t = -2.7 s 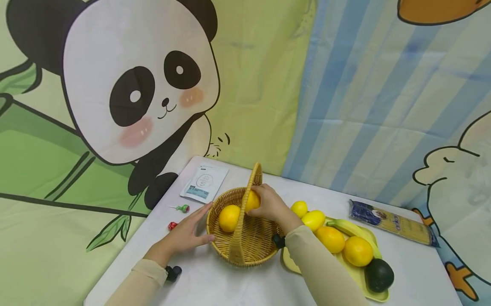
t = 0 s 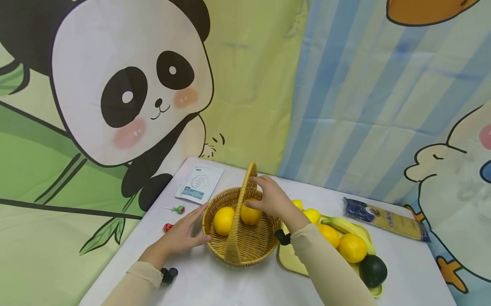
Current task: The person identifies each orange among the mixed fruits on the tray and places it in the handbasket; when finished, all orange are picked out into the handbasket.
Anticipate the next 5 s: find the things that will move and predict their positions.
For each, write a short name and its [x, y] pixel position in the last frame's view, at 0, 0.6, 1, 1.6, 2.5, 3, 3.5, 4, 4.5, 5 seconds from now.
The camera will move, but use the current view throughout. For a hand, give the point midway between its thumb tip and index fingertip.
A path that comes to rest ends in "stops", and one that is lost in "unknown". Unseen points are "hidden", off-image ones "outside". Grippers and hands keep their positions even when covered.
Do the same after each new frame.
right hand: [245, 192] [261, 185] [281, 183] [309, 188] [325, 206] [324, 217] [322, 224] [320, 228] [319, 233] [318, 236]

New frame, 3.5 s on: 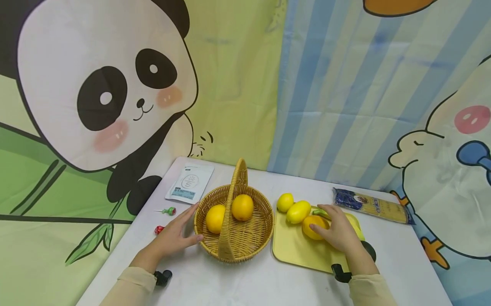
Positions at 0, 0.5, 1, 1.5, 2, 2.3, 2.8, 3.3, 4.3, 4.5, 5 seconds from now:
orange: [315, 227] [315, 226] [313, 226] [312, 227] [309, 230] [309, 229] [310, 226] [307, 220] [297, 208] [294, 205] [285, 200]
right hand: [313, 216] [311, 220] [310, 224] [309, 227] [306, 231] [306, 229] [306, 226] [303, 219] [293, 207] [290, 204] [281, 198]

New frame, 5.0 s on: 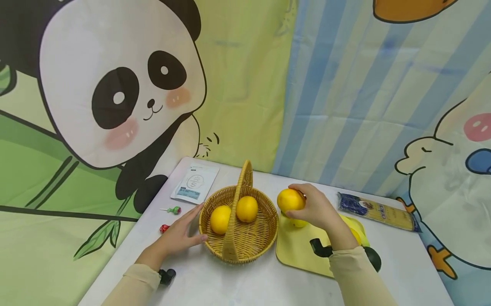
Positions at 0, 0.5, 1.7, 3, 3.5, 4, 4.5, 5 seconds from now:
orange: [291, 201] [278, 196] [249, 195] [230, 197] [227, 198] [228, 204] stops
right hand: [286, 201] [273, 196] [242, 194] [226, 198] [222, 199] [224, 204] stops

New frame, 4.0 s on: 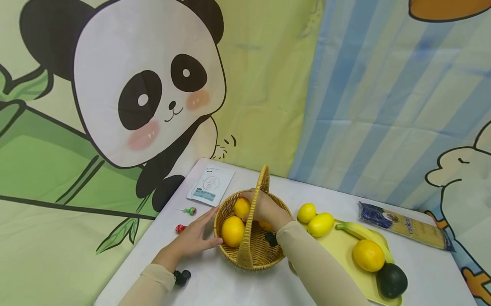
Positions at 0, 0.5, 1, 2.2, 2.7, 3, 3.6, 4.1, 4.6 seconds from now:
right hand: [239, 208] [240, 209] [239, 211] [255, 192] [277, 191] [294, 191] [325, 198] [347, 211] [355, 225]

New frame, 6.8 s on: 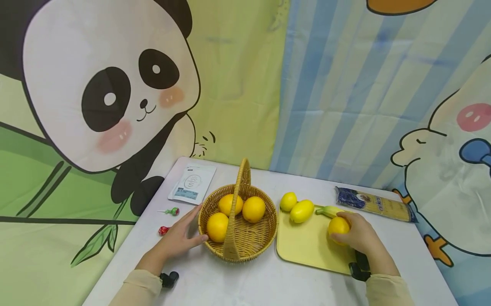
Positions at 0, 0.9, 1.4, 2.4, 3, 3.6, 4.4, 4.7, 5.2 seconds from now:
orange: [339, 229] [329, 214] [322, 207] [294, 191] [272, 193] [254, 204] [242, 220] [239, 224] [237, 229]
right hand: [334, 226] [321, 212] [316, 204] [286, 189] [263, 193] [245, 205] [236, 223] [235, 228] [235, 231]

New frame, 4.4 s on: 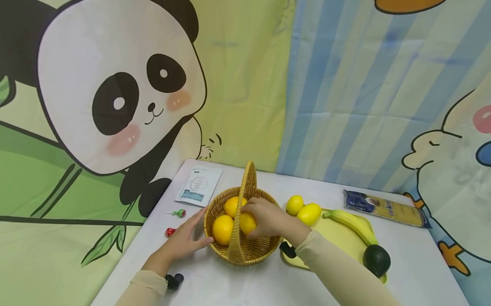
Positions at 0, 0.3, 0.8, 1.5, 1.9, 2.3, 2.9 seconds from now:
orange: [247, 223] [244, 227] [242, 232] [243, 237] [244, 239] [244, 239] [250, 238]
right hand: [242, 226] [240, 230] [240, 234] [239, 240] [241, 243] [240, 242] [245, 211]

